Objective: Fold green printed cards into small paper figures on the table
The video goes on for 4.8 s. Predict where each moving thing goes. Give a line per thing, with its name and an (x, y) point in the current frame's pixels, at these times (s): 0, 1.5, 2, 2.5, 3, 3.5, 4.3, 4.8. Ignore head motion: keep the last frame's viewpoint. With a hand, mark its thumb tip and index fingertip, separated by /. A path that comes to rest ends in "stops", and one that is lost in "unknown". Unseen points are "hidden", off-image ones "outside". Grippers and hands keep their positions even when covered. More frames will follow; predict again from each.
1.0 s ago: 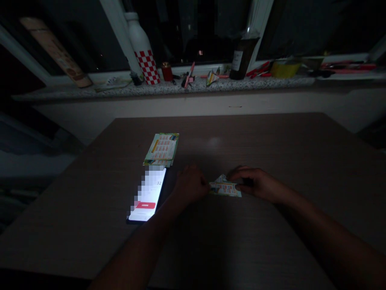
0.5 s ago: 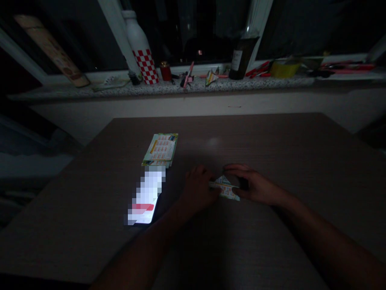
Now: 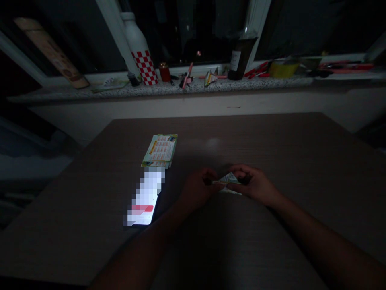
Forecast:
folded green printed paper triangle: (229, 183) (235, 177) (234, 179) (234, 182) (236, 179) (236, 178) (233, 178) (234, 176)
left hand: (224, 186)/(217, 180) (220, 177)/(222, 180) (221, 181)/(218, 192) (222, 182)/(217, 195) (224, 186)/(219, 193) (219, 180)/(219, 181) (217, 183)/(219, 185) (218, 182)/(220, 180)
right hand: (228, 186)/(227, 174) (232, 180)/(236, 172) stops

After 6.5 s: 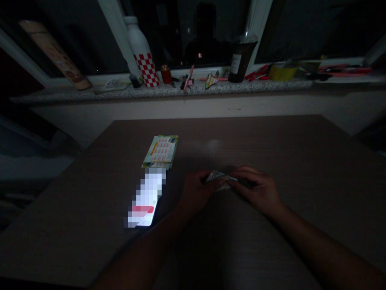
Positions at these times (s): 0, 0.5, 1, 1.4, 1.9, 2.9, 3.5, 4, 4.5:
folded green printed paper triangle: (218, 179) (218, 181) (217, 178) (217, 177) (215, 177) (220, 180) (226, 193) (225, 187) (224, 187)
left hand: (226, 181)/(221, 182) (226, 182)/(222, 183) (224, 178)/(221, 173) (221, 176)/(219, 172) (221, 177)/(218, 172) (225, 178)/(223, 173) (229, 190)/(226, 176) (209, 190)/(218, 173) (214, 193)/(217, 187)
right hand: (231, 183)/(228, 179) (230, 182)/(228, 185) (228, 177)/(232, 187) (232, 170)/(236, 191) (226, 174)/(228, 183) (229, 174)/(241, 192) (231, 182)/(223, 179) (230, 177)/(221, 167) (234, 201)/(227, 187)

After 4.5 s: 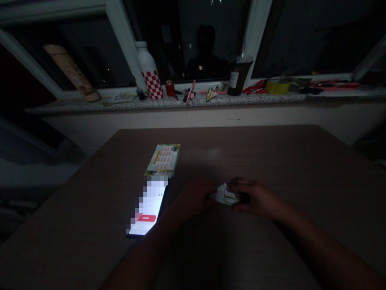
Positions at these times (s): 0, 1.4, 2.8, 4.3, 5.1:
left hand: (216, 201)/(218, 195) (215, 193)/(215, 193) (215, 195)/(216, 192) (217, 200)/(218, 196) (215, 196)/(217, 195)
right hand: (235, 209)/(228, 195) (229, 192)/(225, 195) (228, 193)/(219, 189) (226, 198)/(220, 198) (226, 200)/(219, 194)

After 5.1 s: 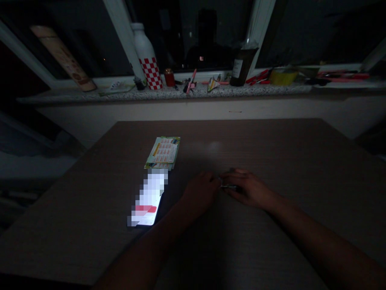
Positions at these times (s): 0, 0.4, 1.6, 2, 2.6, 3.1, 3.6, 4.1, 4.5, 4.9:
folded green printed paper triangle: (225, 185) (222, 184) (229, 188) (230, 186) (228, 182) (227, 181) (226, 181) (225, 180) (232, 190) (230, 187)
left hand: (216, 188)/(218, 187) (219, 187)/(218, 185) (222, 191)/(221, 194) (220, 189)/(220, 193) (218, 185)/(219, 183) (231, 191)/(229, 190) (230, 191)/(227, 191) (209, 183)/(210, 182) (229, 190)/(228, 189) (231, 191)/(229, 192)
right hand: (227, 191)/(220, 185) (225, 187)/(221, 187) (236, 192)/(259, 195) (243, 187)/(241, 178) (242, 188)/(239, 188) (237, 192)/(233, 192) (237, 195)/(233, 195) (244, 187)/(242, 188) (239, 192)/(236, 193) (239, 193)/(235, 193)

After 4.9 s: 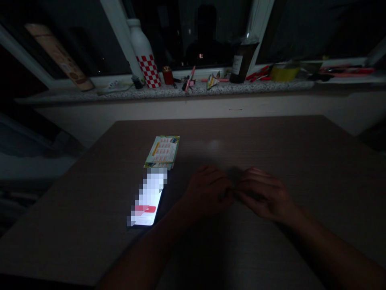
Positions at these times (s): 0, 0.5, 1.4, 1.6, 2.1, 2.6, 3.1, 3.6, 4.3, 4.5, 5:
folded green printed paper triangle: (229, 187) (226, 183) (224, 181) (225, 178) (228, 184) (227, 181) hidden hidden (231, 186) stops
left hand: (231, 192)/(229, 192) (212, 185)/(212, 185) (213, 184)/(212, 181) (212, 181)/(212, 181) (221, 186)/(221, 187) (216, 184)/(216, 181) (228, 190)/(227, 190) (230, 194)/(227, 195) (217, 189)/(218, 189) (217, 191)/(219, 187) (229, 192)/(226, 193)
right hand: (239, 193)/(235, 194) (246, 188)/(245, 189) (245, 187)/(243, 187) (244, 185)/(241, 179) (238, 189)/(236, 188) (240, 187)/(238, 186) (235, 192)/(233, 190) (234, 194)/(234, 194) (245, 189)/(246, 191) (245, 188)/(246, 191) (236, 192)/(237, 194)

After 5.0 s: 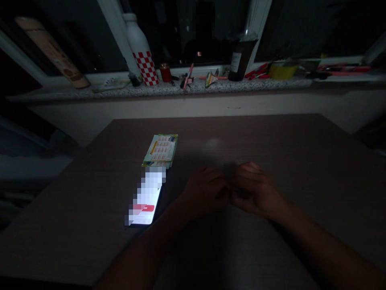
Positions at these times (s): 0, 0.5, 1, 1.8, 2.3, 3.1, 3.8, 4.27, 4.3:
folded green printed paper triangle: (230, 185) (232, 185) (226, 201) (230, 200) (231, 199) (229, 209) (231, 214) stops
left hand: (226, 191)/(224, 192) (221, 191)/(221, 188) (234, 192)/(231, 195) (235, 189)/(232, 196) (233, 190)/(232, 196) (233, 193)/(231, 203) (236, 197)/(234, 207) stops
right hand: (233, 191)/(235, 193) (243, 187)/(244, 189) (241, 179)/(238, 182) (236, 190)/(235, 189) (235, 190)/(235, 191) (235, 193)/(238, 196) (240, 195)/(244, 204) stops

